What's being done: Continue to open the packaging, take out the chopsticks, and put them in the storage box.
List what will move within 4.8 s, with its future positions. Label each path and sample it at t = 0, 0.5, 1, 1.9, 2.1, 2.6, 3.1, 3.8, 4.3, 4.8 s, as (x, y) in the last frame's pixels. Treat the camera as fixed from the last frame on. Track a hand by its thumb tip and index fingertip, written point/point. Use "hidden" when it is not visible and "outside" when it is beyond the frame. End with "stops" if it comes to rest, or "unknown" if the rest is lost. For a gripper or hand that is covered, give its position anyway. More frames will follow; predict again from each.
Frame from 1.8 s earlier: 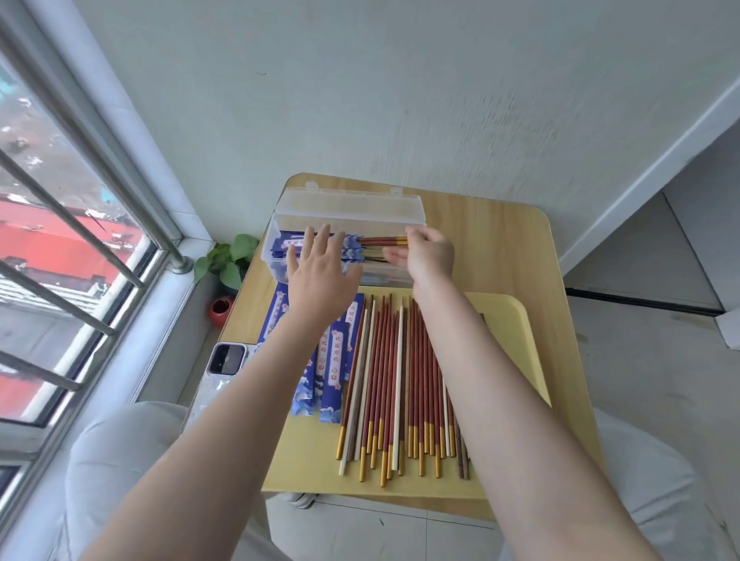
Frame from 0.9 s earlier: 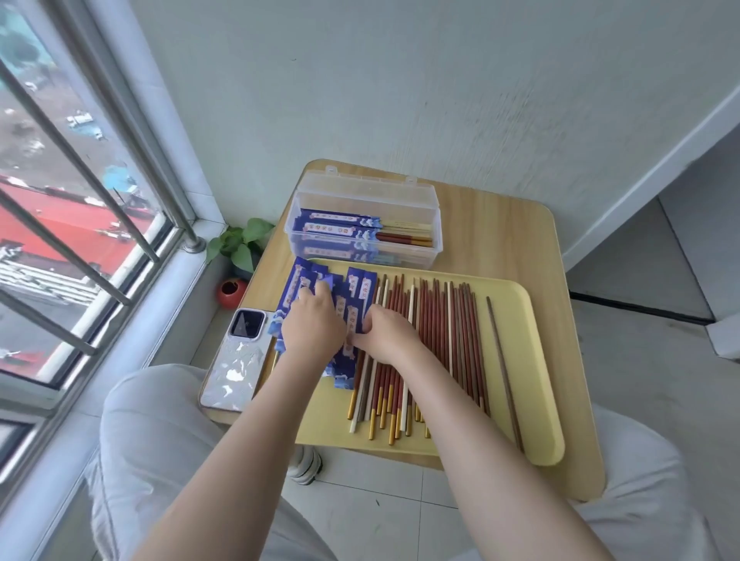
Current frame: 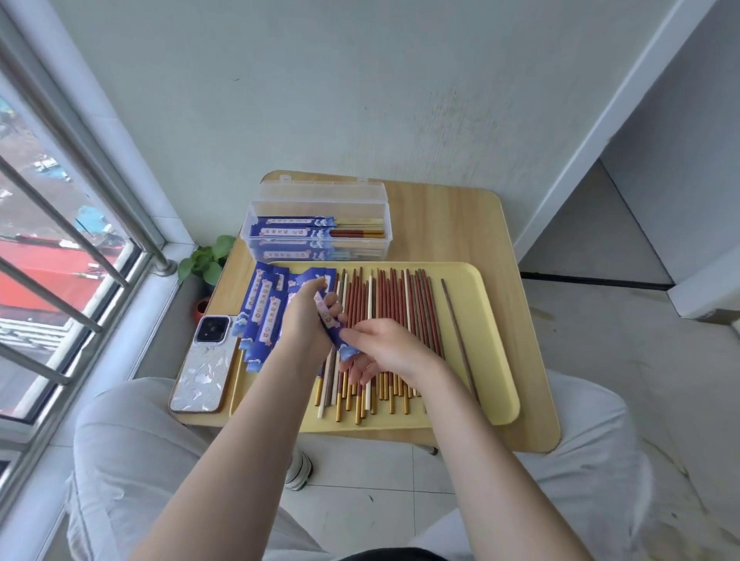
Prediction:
blue paper chopstick sleeve: (332, 324) (372, 297) (373, 294) (378, 352) (386, 364) (382, 362) (359, 353) (352, 330) (360, 330) (346, 367)
red chopstick with gold end: hidden hidden hidden hidden hidden (436, 330) (430, 293) (454, 261) (439, 277) (367, 317)
left hand: (330, 281)/(330, 287) (375, 286)/(376, 294) (374, 293)/(378, 298) (404, 325)/(400, 332) (413, 330)/(410, 339) (407, 329)/(403, 335) (386, 319)/(386, 320) (376, 338)/(354, 345) (385, 335)/(365, 345) (369, 315)/(362, 320)
right hand: (342, 331)/(338, 345) (405, 307)/(395, 293) (409, 307)/(412, 288) (442, 338)/(444, 338) (437, 340)/(450, 325) (439, 339)/(447, 330) (434, 297)/(420, 288) (457, 250)/(438, 262) (442, 266)/(423, 278) (431, 335)/(433, 332)

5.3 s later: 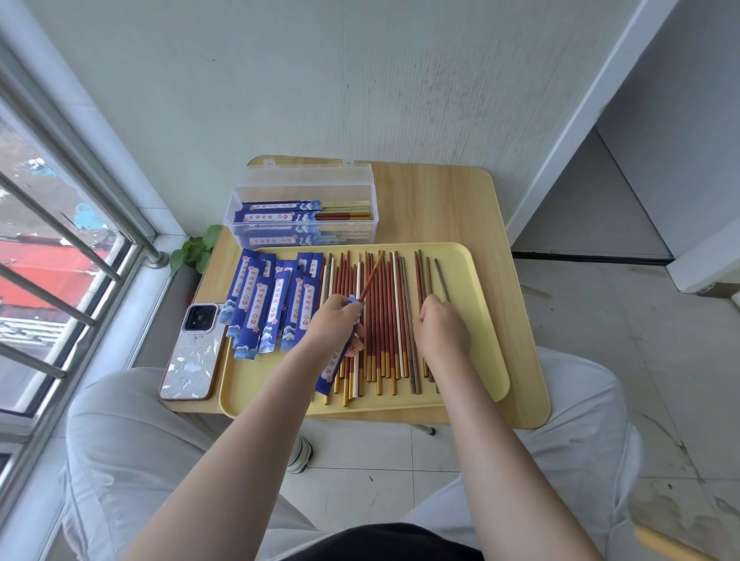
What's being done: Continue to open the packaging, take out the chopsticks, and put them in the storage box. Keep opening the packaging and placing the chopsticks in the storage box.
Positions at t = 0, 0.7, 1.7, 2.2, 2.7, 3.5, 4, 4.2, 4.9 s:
blue paper chopstick sleeve: (339, 348) (336, 351) (341, 352) (342, 343) (318, 268) (279, 202) stops
red chopstick with gold end: (357, 303) (359, 302) (371, 308) (366, 304) (349, 251) (314, 202) stops
red chopstick with gold end: (423, 310) (414, 284) (440, 249) (371, 307) (351, 254) (314, 204) stops
blue paper chopstick sleeve: hidden hidden hidden hidden hidden hidden hidden (301, 305) (312, 273)
left hand: (356, 304)/(359, 307) (352, 297)/(361, 298) (368, 299)/(374, 334) (365, 288)/(375, 321) (338, 226)/(340, 251) (302, 213)/(299, 207) (303, 274)/(292, 280) (317, 305)/(301, 288) (311, 265)/(305, 270)
right hand: (422, 315)/(429, 310) (413, 284)/(404, 277) (448, 232)/(428, 248) (420, 233)/(437, 210) (406, 220)/(391, 217) (377, 185)/(366, 174) (321, 275)/(325, 285) (322, 285)/(321, 293) (341, 287)/(349, 269)

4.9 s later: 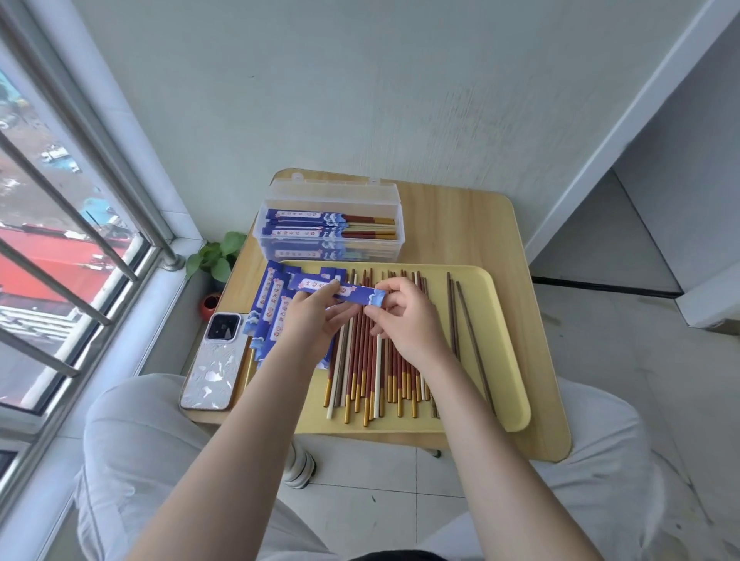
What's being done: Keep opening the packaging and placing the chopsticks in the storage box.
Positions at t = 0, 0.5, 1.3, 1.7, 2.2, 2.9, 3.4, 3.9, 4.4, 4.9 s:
blue paper chopstick sleeve: (340, 290) (371, 302) (365, 332) (363, 332) (361, 325) (359, 333) (362, 327) (357, 351) (335, 351) (362, 336)
red chopstick with gold end: hidden hidden (414, 335) (415, 328) (426, 295) (451, 268) (389, 310) (378, 301) (348, 300) (379, 327)
red chopstick with gold end: hidden hidden (419, 354) (419, 354) (419, 354) (419, 354) (419, 354) (416, 350) (411, 293) (456, 266)
left hand: (339, 282)/(332, 287) (384, 305)/(389, 280) (375, 341)/(367, 321) (378, 331)/(368, 329) (374, 319)/(366, 333) (371, 334)/(371, 342) (372, 328)/(377, 332) (380, 310)/(382, 319) (363, 312)/(355, 319) (383, 339)/(375, 344)
right hand: (368, 306)/(377, 289) (401, 311)/(402, 303) (411, 339)/(424, 326) (410, 334)/(419, 337) (426, 295)/(415, 279) (465, 254)/(447, 265) (421, 299)/(412, 314) (413, 340)/(411, 309) (412, 291)/(409, 283) (455, 263)/(439, 277)

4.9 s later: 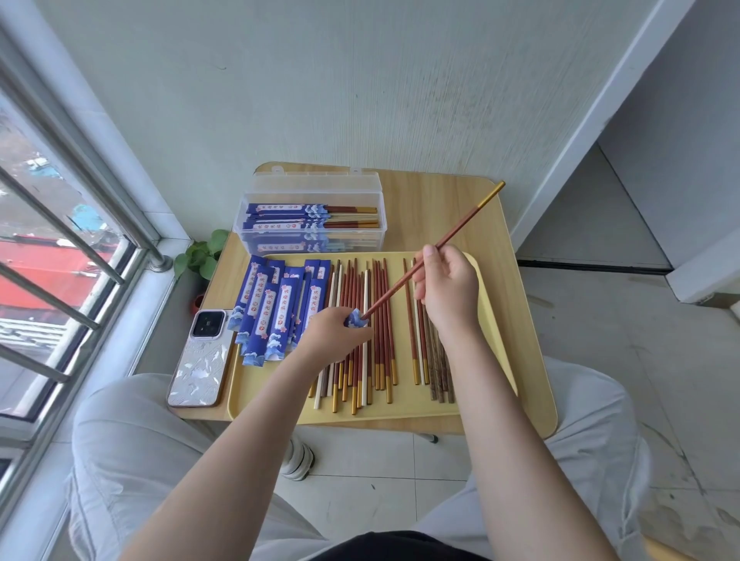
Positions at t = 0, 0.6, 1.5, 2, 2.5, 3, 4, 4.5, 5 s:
blue paper chopstick sleeve: (347, 325) (349, 313) (315, 205) (285, 206) stops
red chopstick with gold end: (364, 316) (366, 300) (349, 205) (319, 204) stops
red chopstick with gold end: (435, 250) (369, 302) (349, 207) (319, 207) stops
blue paper chopstick sleeve: hidden hidden hidden hidden hidden (292, 307) (322, 281) (354, 292) (340, 336)
left hand: (369, 327)/(361, 333) (379, 316)/(365, 324) (332, 223)/(309, 186) (325, 223)/(302, 198) (316, 286)/(307, 286) (306, 304)/(305, 300) (304, 282)/(297, 279) (372, 295)/(363, 269) (359, 317)/(350, 330)
right hand: (434, 247)/(420, 262) (427, 242)/(444, 220) (414, 206)/(408, 206) (382, 196)/(381, 193) (357, 282)/(355, 284) (367, 304)/(369, 303) (340, 301)/(353, 280) (381, 279)/(376, 288) (393, 327)/(400, 305)

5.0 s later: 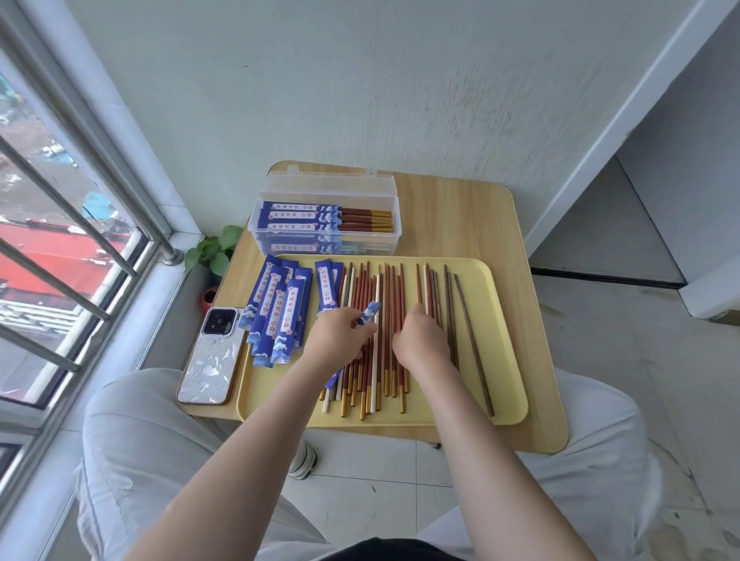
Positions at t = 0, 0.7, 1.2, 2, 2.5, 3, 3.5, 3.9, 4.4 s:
blue paper chopstick sleeve: (350, 340) (350, 341) (342, 317) (350, 319) (342, 351) (336, 352) (348, 328) (353, 324) (355, 325)
red chopstick with gold end: (405, 327) (400, 306) (414, 258) (380, 294) (362, 301) (357, 300) (358, 303) (367, 310) (373, 309)
red chopstick with gold end: hidden (397, 345) (397, 345) (397, 345) (404, 343) (403, 297) (442, 256) (437, 259) (377, 312)
left hand: (371, 322)/(361, 335) (372, 322)/(361, 317) (362, 316)/(356, 316) (373, 317)/(361, 327) (358, 310)/(356, 308) (357, 315)/(355, 314) (368, 323)/(362, 332) (374, 321)/(366, 331) (380, 321)/(374, 330)
right hand: (404, 333)/(412, 311) (399, 312)/(398, 289) (413, 260)/(405, 254) (395, 290)/(383, 293) (405, 340)/(412, 324) (409, 291)/(396, 283) (440, 249)/(423, 265) (431, 255)/(418, 272) (438, 255)/(443, 234)

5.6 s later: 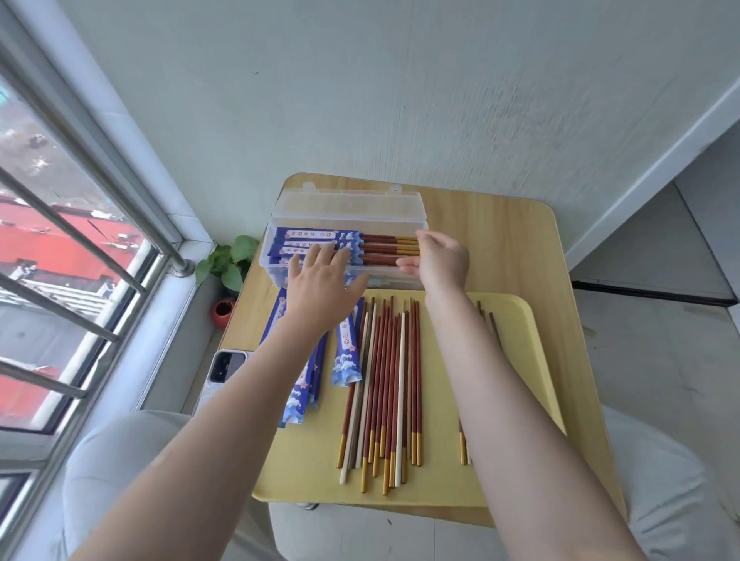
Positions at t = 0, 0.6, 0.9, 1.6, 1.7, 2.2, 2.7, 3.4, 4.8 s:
blue paper chopstick sleeve: (346, 344) (344, 334) (354, 326) (397, 337) (389, 350) (354, 410) (363, 391) (363, 390) (364, 378)
red chopstick with gold end: (420, 382) (420, 382) (420, 382) (420, 382) (420, 382) (420, 382) (429, 388) (430, 385) (381, 348)
left hand: (362, 271)/(343, 240) (357, 346)/(340, 318) (361, 342)/(346, 323) (386, 333)/(369, 333) (415, 356)/(398, 327) (374, 373)/(368, 389) (380, 374)/(370, 392) (379, 376)/(368, 390) (390, 365)/(379, 373)
right hand: (426, 243)/(417, 233) (400, 336)/(387, 340) (407, 351)/(397, 355) (454, 330)/(446, 332) (444, 336)/(434, 337) (424, 380)/(431, 385) (425, 382)/(429, 346) (420, 380)/(422, 383) (419, 352)/(415, 336)

